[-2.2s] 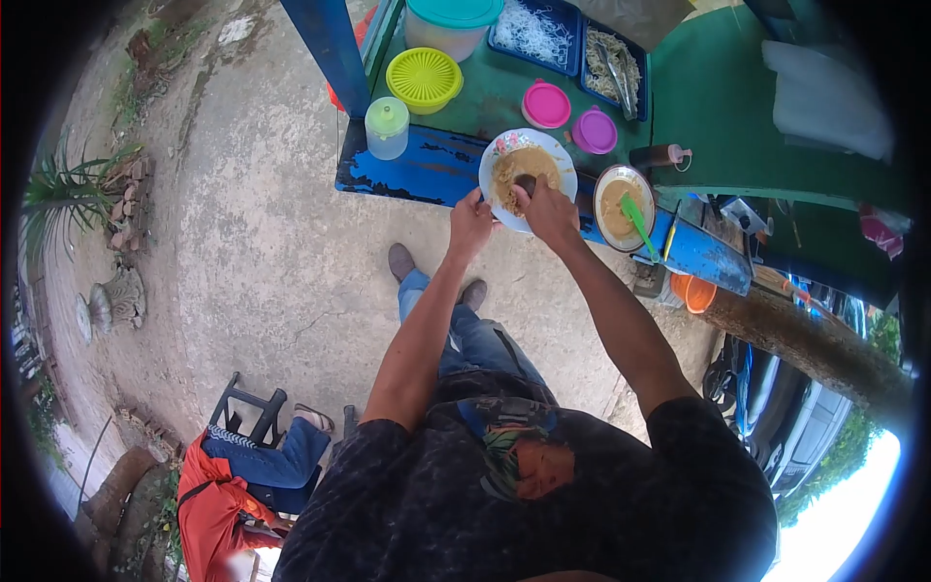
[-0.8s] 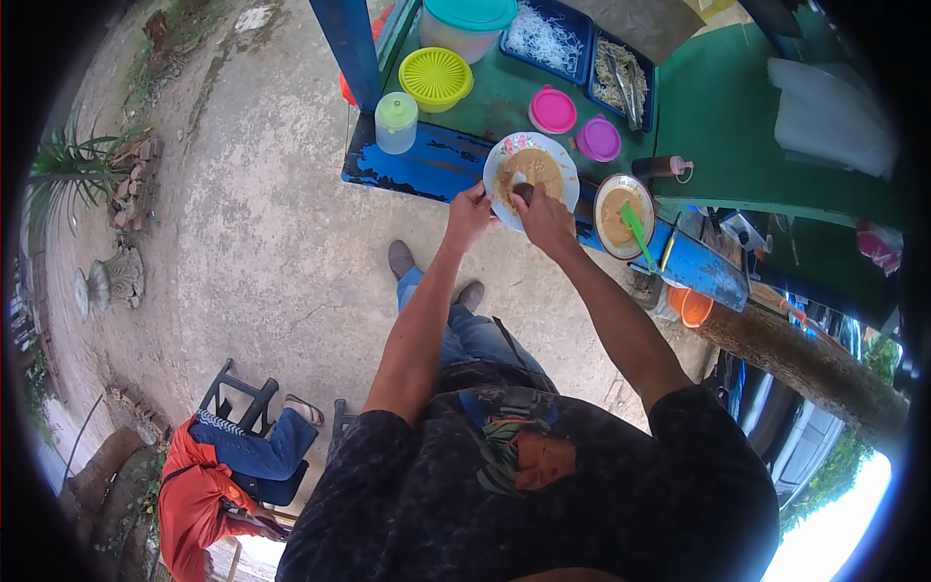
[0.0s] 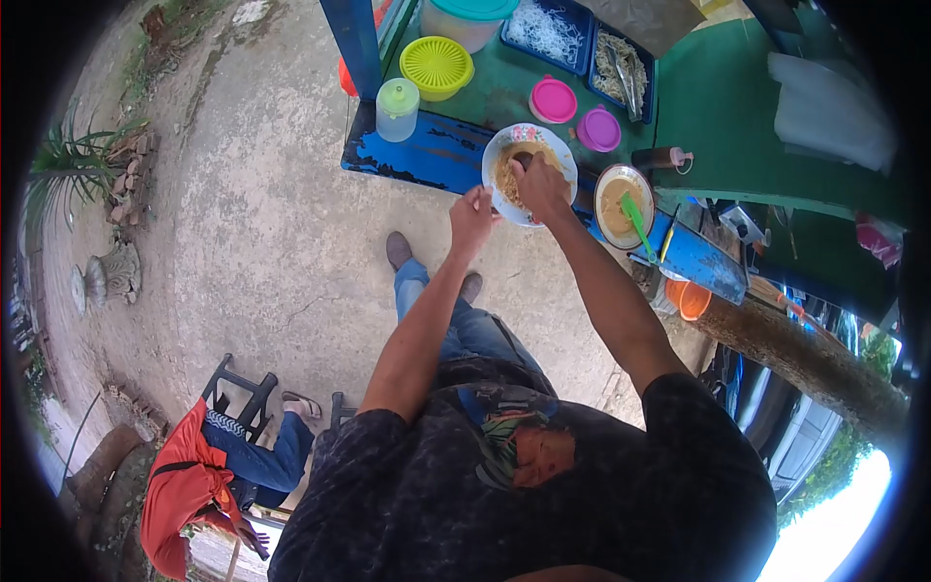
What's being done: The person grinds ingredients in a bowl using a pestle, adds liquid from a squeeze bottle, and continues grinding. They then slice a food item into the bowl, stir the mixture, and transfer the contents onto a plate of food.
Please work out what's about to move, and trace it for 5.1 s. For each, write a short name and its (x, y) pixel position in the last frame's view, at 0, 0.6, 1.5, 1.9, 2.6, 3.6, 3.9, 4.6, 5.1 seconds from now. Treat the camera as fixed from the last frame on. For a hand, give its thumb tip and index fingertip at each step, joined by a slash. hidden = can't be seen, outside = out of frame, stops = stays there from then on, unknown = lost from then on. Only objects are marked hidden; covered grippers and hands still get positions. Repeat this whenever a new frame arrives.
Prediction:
dark brown pestle: (524, 162) (516, 178) (514, 178) (513, 180) (520, 169) (508, 168) (513, 183) (524, 175) (523, 183)

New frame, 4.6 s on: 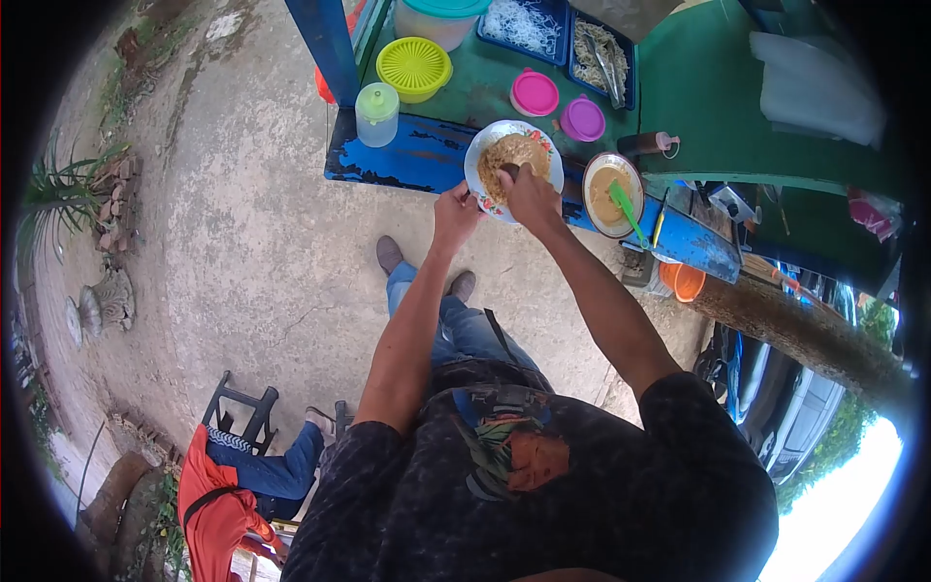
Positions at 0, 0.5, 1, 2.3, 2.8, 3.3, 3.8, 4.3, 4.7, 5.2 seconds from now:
left hand: (476, 193)/(485, 183) (482, 199)/(485, 198) (483, 202)/(483, 211) (481, 185)/(486, 179) (475, 182)/(486, 182) stops

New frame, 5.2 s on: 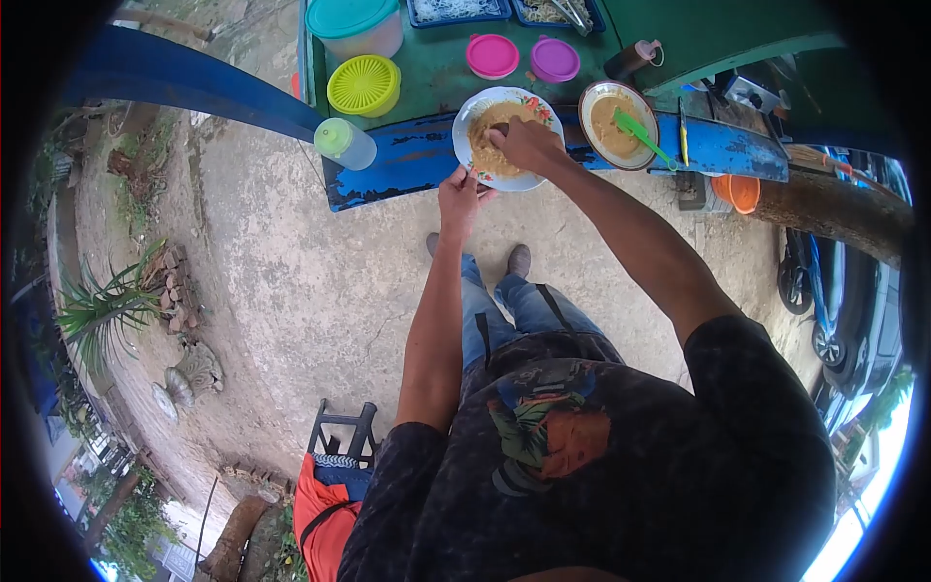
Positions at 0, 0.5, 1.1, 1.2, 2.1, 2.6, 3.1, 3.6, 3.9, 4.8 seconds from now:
dark brown pestle: (499, 131) (504, 141) (500, 132) (502, 138) (501, 123) (521, 117) (509, 120) (507, 118) (502, 144) (510, 142)
right hand: (491, 135)/(516, 134) (494, 149)/(521, 141) (483, 128)/(512, 122) (495, 145)/(525, 141) (494, 143)/(523, 138) (511, 117)/(541, 120) (496, 132)/(525, 126) (496, 124)/(525, 119) (494, 137)/(522, 131) (498, 150)/(531, 140)

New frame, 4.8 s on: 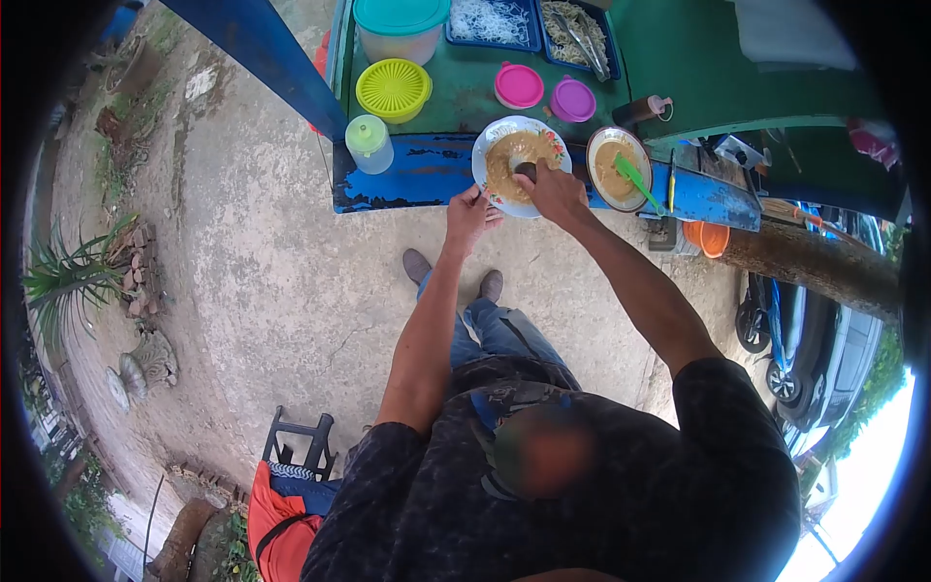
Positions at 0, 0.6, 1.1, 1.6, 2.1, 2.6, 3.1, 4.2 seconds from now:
dark brown pestle: (525, 172) (521, 161) (516, 171) (518, 173) (524, 177) (528, 175) (548, 158) (524, 148)
clear squeeze bottle with green cap: (370, 144) (370, 144) (370, 144) (370, 144) (370, 144) (433, 191) (509, 236) (344, 155)
left hand: (491, 186)/(498, 183) (489, 189)/(497, 186) (488, 189)/(496, 186) (490, 188)/(497, 186) (397, 167)/(344, 176) (457, 210)/(427, 186) (529, 227)/(512, 237) (368, 156)/(339, 144)
right hand: (515, 178)/(544, 173) (505, 169)/(532, 170) (507, 176)/(531, 167) (510, 170)/(535, 165) (516, 182)/(539, 175) (520, 182)/(543, 177) (539, 154)/(562, 162) (514, 149)/(537, 153)

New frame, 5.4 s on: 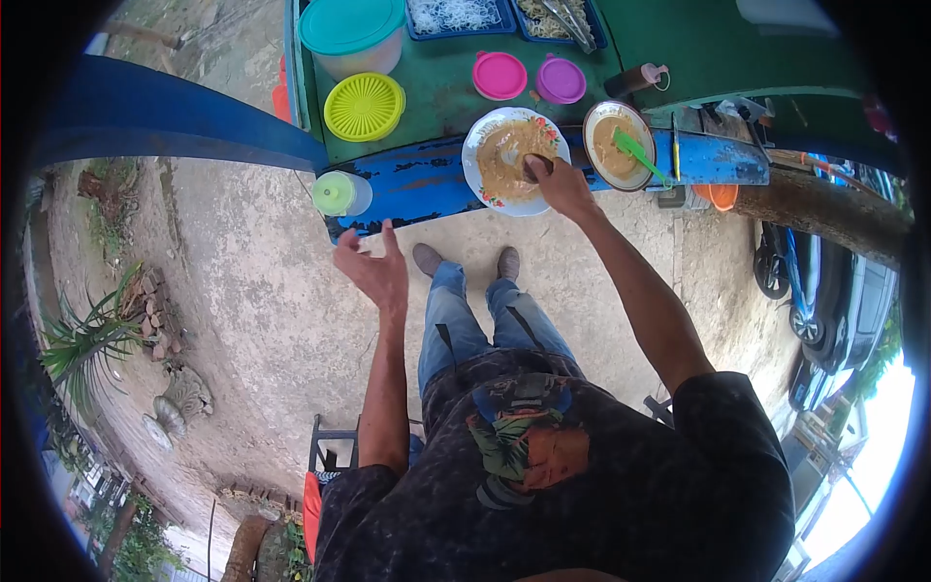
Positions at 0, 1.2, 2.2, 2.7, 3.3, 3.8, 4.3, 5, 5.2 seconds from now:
dark brown pestle: (535, 166) (516, 145) (521, 156) (504, 162) (519, 161) (512, 148) (520, 156) (529, 142) (535, 138)
left hand: (384, 225)/(352, 229) (474, 185)/(480, 184) (474, 183)/(482, 182) (477, 183)/(483, 181) (479, 183)/(485, 184) (479, 185)/(485, 187) (480, 185)/(485, 187) (513, 203)/(516, 204) (520, 204)/(522, 204)
right hand: (530, 157)/(552, 167) (507, 151)/(533, 139) (509, 159)/(537, 157) (492, 169)/(520, 159) (510, 169)/(534, 163) (511, 151)/(538, 155) (511, 161)/(539, 160) (529, 151)/(551, 149) (530, 150)/(549, 140)

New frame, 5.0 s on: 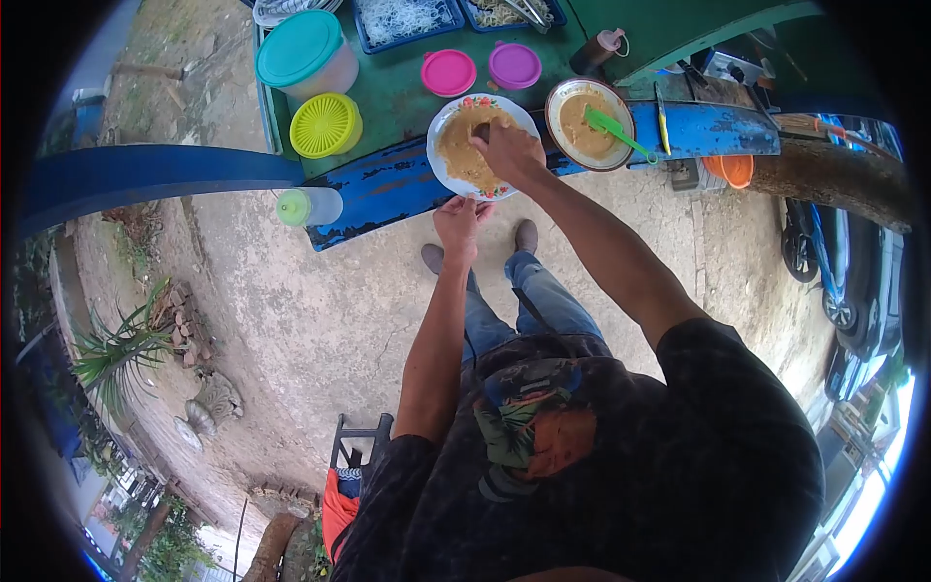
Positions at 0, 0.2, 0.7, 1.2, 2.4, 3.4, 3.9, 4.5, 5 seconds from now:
dark brown pestle: (482, 132) (487, 128) (487, 128) (486, 129) (491, 152) (487, 164) (493, 151) stops
green plastic spoon: (611, 128) (611, 128) (611, 128) (611, 128) (633, 137) (510, 150) (513, 152) (509, 149) (541, 153)
left hand: (475, 196)/(480, 196) (481, 196)/(486, 196) (482, 195)/(486, 195) (485, 194)/(492, 203) (485, 138)/(494, 163) (484, 144)/(492, 168) (485, 140)/(491, 165) (484, 144)/(487, 169) (501, 152)/(470, 153)
right hand: (481, 142)/(508, 137) (481, 140)/(504, 128) (484, 144)/(503, 130) (477, 140)/(503, 126) (643, 167)/(644, 153) (525, 190)/(532, 164) (521, 189)/(527, 165) (522, 181)/(526, 165) (545, 181)/(552, 171)

